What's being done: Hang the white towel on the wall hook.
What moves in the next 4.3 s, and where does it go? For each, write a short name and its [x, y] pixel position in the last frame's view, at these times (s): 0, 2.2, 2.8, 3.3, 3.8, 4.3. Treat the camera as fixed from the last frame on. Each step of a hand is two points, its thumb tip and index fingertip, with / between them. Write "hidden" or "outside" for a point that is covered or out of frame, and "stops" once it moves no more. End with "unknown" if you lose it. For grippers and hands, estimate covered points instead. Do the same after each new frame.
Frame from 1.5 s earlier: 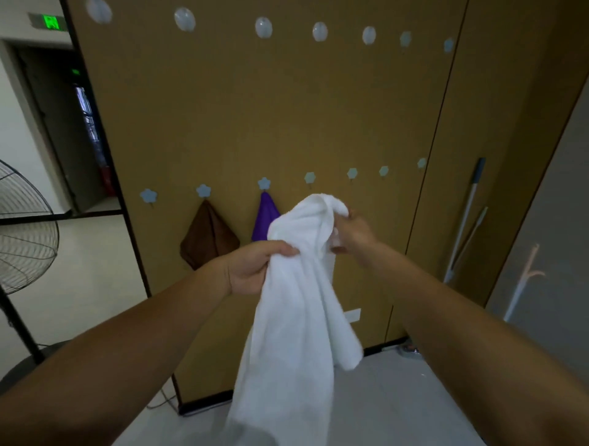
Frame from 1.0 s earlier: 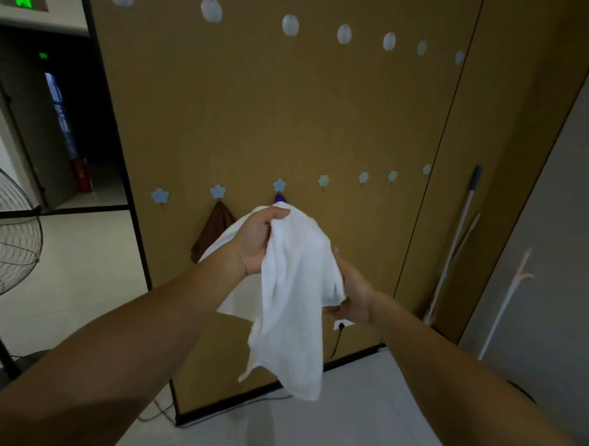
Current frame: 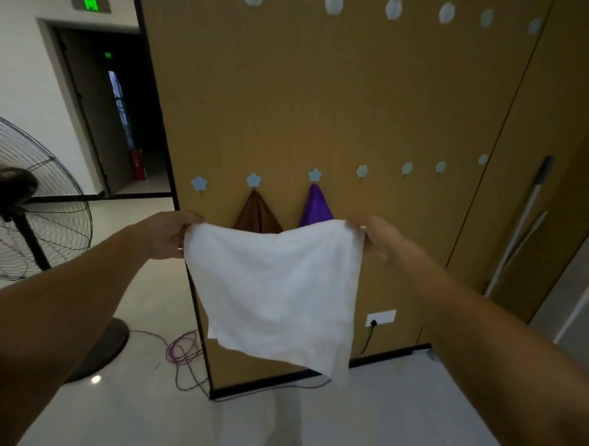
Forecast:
white towel: [281, 290] [304, 275] [298, 293] [262, 282] [240, 288] [236, 291]
left hand: [203, 223]/[205, 225] [235, 226]/[235, 221] [221, 240]/[211, 243] [181, 232]/[175, 243] [172, 218]/[172, 211] [215, 237]/[210, 240]
right hand: [347, 224]/[342, 225] [382, 211]/[381, 214] [351, 232]/[363, 228] [319, 226]/[327, 230] [295, 212]/[290, 212] [248, 219]/[252, 223]

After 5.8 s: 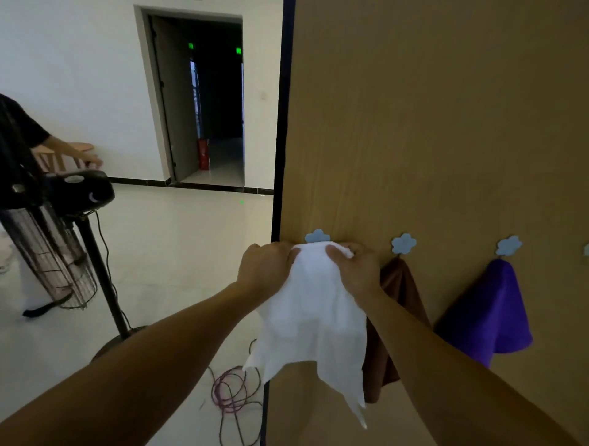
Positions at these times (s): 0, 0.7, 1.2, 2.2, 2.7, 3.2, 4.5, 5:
white towel: [313, 317] [300, 341] [305, 346] [302, 342] [308, 343] [308, 353] [280, 308] [280, 308]
left hand: [293, 244]/[292, 250] [312, 260]/[302, 270] [319, 267]/[316, 253] [314, 260]/[314, 263] [298, 296]/[298, 284] [303, 311]/[294, 297] outside/[455, 411] outside
right hand: [329, 246]/[331, 250] [318, 263]/[322, 283] [315, 261]/[312, 260] [314, 268]/[312, 274] [310, 302]/[316, 283] [355, 316]/[346, 323] outside unknown

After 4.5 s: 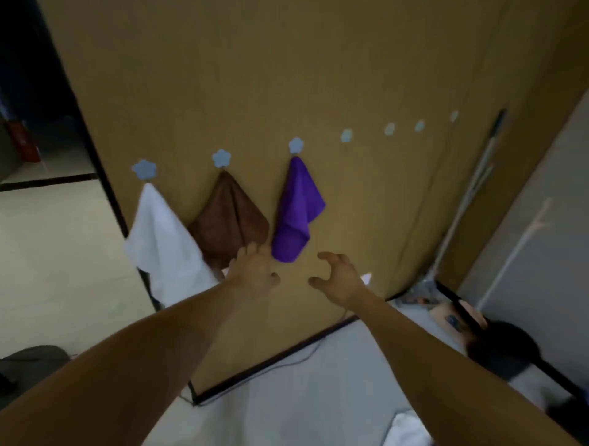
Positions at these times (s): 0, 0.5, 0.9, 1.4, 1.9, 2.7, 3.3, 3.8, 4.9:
white towel: hidden outside outside outside outside outside outside outside [483, 358]
left hand: [279, 277]/[268, 250] [497, 400]/[480, 359] outside/[554, 434] outside outside outside outside outside [480, 282]/[429, 237]
right hand: [310, 282]/[320, 257] [546, 411]/[546, 390] outside outside outside outside outside outside [485, 218]/[482, 211]

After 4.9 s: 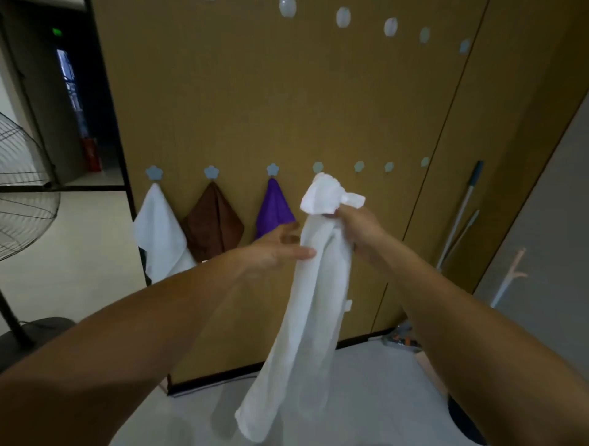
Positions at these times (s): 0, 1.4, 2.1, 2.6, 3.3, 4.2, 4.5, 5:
white towel: [311, 303] [252, 290] [225, 288] [214, 286] [216, 278] [243, 295] [241, 287] [237, 284]
left hand: [316, 252]/[308, 228] [192, 215]/[197, 223] [124, 201]/[118, 206] [125, 207]/[125, 206] [118, 215]/[114, 212] [169, 255]/[160, 248] [168, 241]/[154, 231] [157, 252]/[152, 240]
right hand: [325, 212]/[323, 207] [291, 212]/[296, 216] [300, 238]/[297, 238] [286, 235]/[281, 231] [288, 230]/[288, 224] [305, 224]/[309, 224] [295, 232]/[305, 220] [298, 228]/[307, 219]

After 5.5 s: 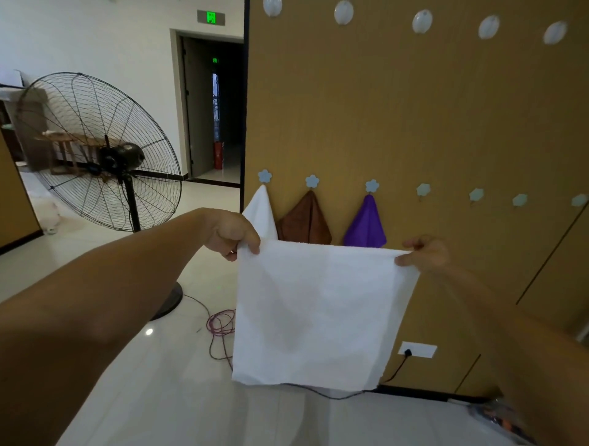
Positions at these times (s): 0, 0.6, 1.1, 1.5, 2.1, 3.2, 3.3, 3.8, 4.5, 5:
white towel: [318, 315] [317, 307] [317, 288] [277, 293] [288, 235] [266, 87] [266, 86] [270, 89] [268, 90] [263, 95]
left hand: [255, 256]/[261, 252] [260, 257]/[253, 255] [251, 206]/[273, 208] [279, 233]/[274, 233] [264, 180]/[266, 187] outside/[251, 8] outside [264, 4]/[260, 12] [272, 12]/[269, 14] [262, 25]/[266, 23]
right hand: [397, 263]/[404, 248] [405, 251]/[410, 263] [397, 232]/[387, 226] [325, 236]/[334, 236] [318, 190]/[315, 191] outside/[285, 4] outside [281, 4]/[287, 6] [275, 14]/[275, 12] [271, 32]/[275, 37]

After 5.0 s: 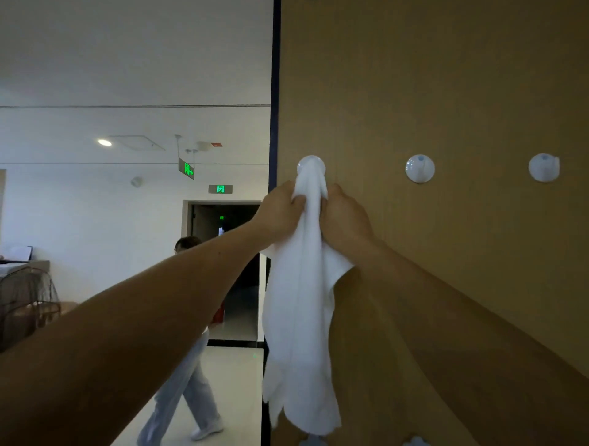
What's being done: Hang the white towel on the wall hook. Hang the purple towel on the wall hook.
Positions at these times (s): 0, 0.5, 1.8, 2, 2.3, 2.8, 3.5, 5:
left hand: [298, 194]/[301, 191] [297, 240]/[290, 233] unknown
right hand: [314, 202]/[319, 207] [332, 245]/[337, 247] unknown

